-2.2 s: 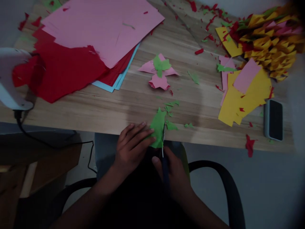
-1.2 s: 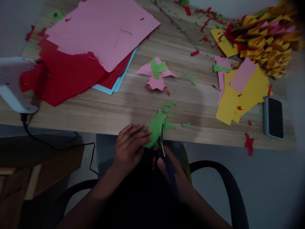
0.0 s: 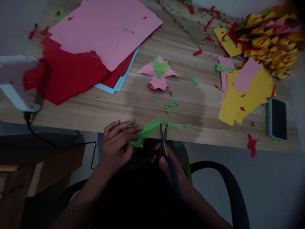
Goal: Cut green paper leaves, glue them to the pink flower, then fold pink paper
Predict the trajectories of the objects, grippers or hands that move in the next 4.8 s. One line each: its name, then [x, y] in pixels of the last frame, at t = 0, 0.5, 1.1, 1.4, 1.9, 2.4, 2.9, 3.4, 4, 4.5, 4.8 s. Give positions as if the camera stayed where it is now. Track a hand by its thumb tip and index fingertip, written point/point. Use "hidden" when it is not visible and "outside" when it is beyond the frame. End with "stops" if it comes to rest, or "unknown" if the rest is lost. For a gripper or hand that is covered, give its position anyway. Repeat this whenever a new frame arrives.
large green paper leaf cutout: [146, 131] [148, 130] [142, 121] [143, 116] [149, 124] [148, 137] [149, 174] [141, 145] [153, 79] [165, 50] [162, 56]
dark blue handled scissors: [165, 150] [165, 149] [236, 133] [177, 138] [171, 152] [178, 149] [197, 174] [202, 100] [207, 98] stops
left hand: [130, 140]/[138, 141] [142, 134]/[140, 136] [138, 124]/[136, 123] [144, 117]/[142, 111] [159, 122]/[144, 104] [157, 138]/[145, 111] [144, 180]/[159, 137] [160, 147]/[147, 127] [159, 79]/[154, 67] [166, 46]/[161, 30] [161, 51]/[160, 35]
right hand: [157, 156]/[155, 152] [157, 153]/[156, 149] [224, 138]/[216, 131] [176, 149]/[181, 134] [166, 165]/[167, 145] [169, 161]/[170, 147] [187, 188]/[183, 165] [206, 108]/[205, 98] [170, 72]/[163, 61] [159, 66]/[163, 68] [160, 65]/[166, 69]

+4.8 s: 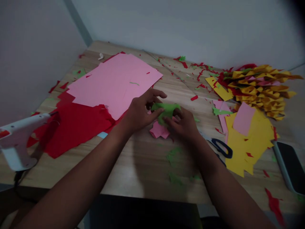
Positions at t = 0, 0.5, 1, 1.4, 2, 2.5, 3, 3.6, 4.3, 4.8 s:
large green paper leaf cutout: [166, 111] [161, 116] [159, 114] [160, 112] [163, 118] [164, 112] [163, 113] [163, 111] [130, 168] hidden
dark blue handled scissors: [213, 146] [213, 146] [213, 146] [213, 146] [213, 146] [213, 146] [213, 146] [213, 146] [206, 141] hidden
left hand: [165, 110]/[163, 97] [160, 110]/[163, 97] [155, 107]/[157, 100] [156, 105]/[154, 106] [162, 108]/[164, 100] [162, 111]/[162, 100] [161, 109]/[158, 99] [171, 113]/[159, 110] [133, 165]/[130, 154] unknown
right hand: [164, 117]/[169, 119] [164, 115]/[167, 115] [167, 110]/[166, 111] [170, 107]/[169, 104] [169, 109]/[167, 109] [170, 108]/[175, 94] [165, 115]/[170, 96] [164, 120]/[169, 123] [211, 150]/[208, 138] unknown

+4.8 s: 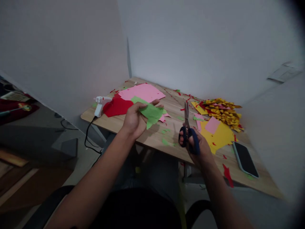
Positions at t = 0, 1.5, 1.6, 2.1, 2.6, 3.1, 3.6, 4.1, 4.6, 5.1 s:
large green paper leaf cutout: [151, 113] [160, 138] [163, 140] [178, 155] [179, 158] [172, 147] [164, 140] [168, 145] [167, 143] [159, 145]
dark blue handled scissors: [187, 129] [192, 189] [187, 190] [187, 182] [184, 182] [180, 177] [184, 172] [180, 170] [182, 171] [178, 176]
left hand: [147, 105]/[149, 105] [159, 110]/[162, 72] [158, 110]/[156, 66] [167, 119]/[182, 77] [169, 121]/[186, 86] [159, 115]/[152, 65] [151, 111]/[141, 64] [148, 113]/[154, 75] [147, 114]/[154, 74] [146, 112]/[147, 78]
right hand: [191, 136]/[186, 126] outside/[172, 185] outside/[169, 187] [174, 208]/[172, 178] [172, 200]/[172, 181] [172, 189]/[171, 174] [175, 182]/[174, 163] [175, 179]/[172, 164] [177, 177]/[174, 169] [177, 182]/[173, 180]

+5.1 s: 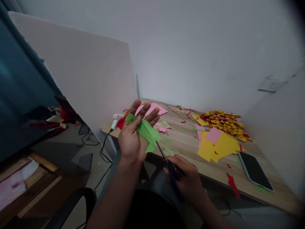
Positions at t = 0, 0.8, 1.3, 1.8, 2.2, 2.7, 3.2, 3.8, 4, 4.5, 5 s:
large green paper leaf cutout: [147, 132] [146, 127] [152, 130] [160, 117] [164, 119] [165, 120] [164, 119] [163, 119] [165, 118] [167, 115] [163, 119]
dark blue handled scissors: [166, 163] [188, 144] [190, 140] [191, 137] stops
left hand: [141, 116]/[139, 101] [141, 112]/[140, 99] [156, 118]/[162, 120] [164, 107]/[168, 111] [160, 117]/[162, 116] [162, 121]/[163, 117] [161, 116]/[163, 112] [162, 117]/[161, 119] [162, 118]/[160, 120] [165, 120]/[161, 124] [165, 118]/[164, 120]
right hand: [167, 169]/[163, 165] [185, 149]/[186, 137] [193, 142]/[192, 136] [161, 117]/[161, 120] [167, 121]/[167, 118] [166, 119]/[167, 115] [168, 120]/[166, 116] [164, 120]/[166, 118] [168, 117]/[169, 119] [166, 118]/[168, 121] [165, 118]/[165, 119]

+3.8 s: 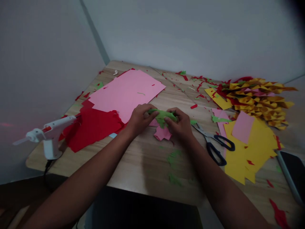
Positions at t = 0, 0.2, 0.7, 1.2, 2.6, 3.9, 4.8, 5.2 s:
large green paper leaf cutout: [163, 116] [166, 113] [168, 106] [163, 118] stops
left hand: [159, 112]/[157, 114] [158, 114]/[155, 116] [165, 119]/[159, 126] [166, 117]/[164, 117] [167, 116]/[162, 119] [163, 116]/[158, 120] [164, 116]/[158, 119] [165, 119]/[160, 122]
right hand: [165, 118]/[167, 113] [172, 111]/[173, 113] [168, 113]/[171, 119] [166, 116]/[166, 116] [167, 117]/[167, 121] [165, 117]/[166, 124] [166, 117]/[168, 124] [167, 120]/[171, 125]

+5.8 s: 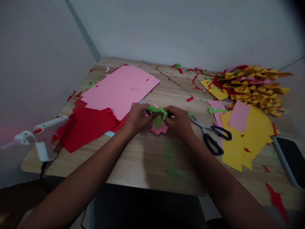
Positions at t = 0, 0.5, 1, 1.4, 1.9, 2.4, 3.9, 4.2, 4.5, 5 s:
large green paper leaf cutout: [158, 114] [159, 113] [159, 110] [159, 111] [158, 112] [160, 109] [156, 108] stops
right hand: [164, 116]/[159, 115] [158, 113]/[159, 118] [159, 112]/[163, 119] [159, 113]/[164, 120] [158, 114]/[160, 119] [161, 110]/[164, 117] [159, 112]/[164, 119] [160, 112]/[165, 118] [159, 113]/[163, 119] [160, 110]/[163, 117]

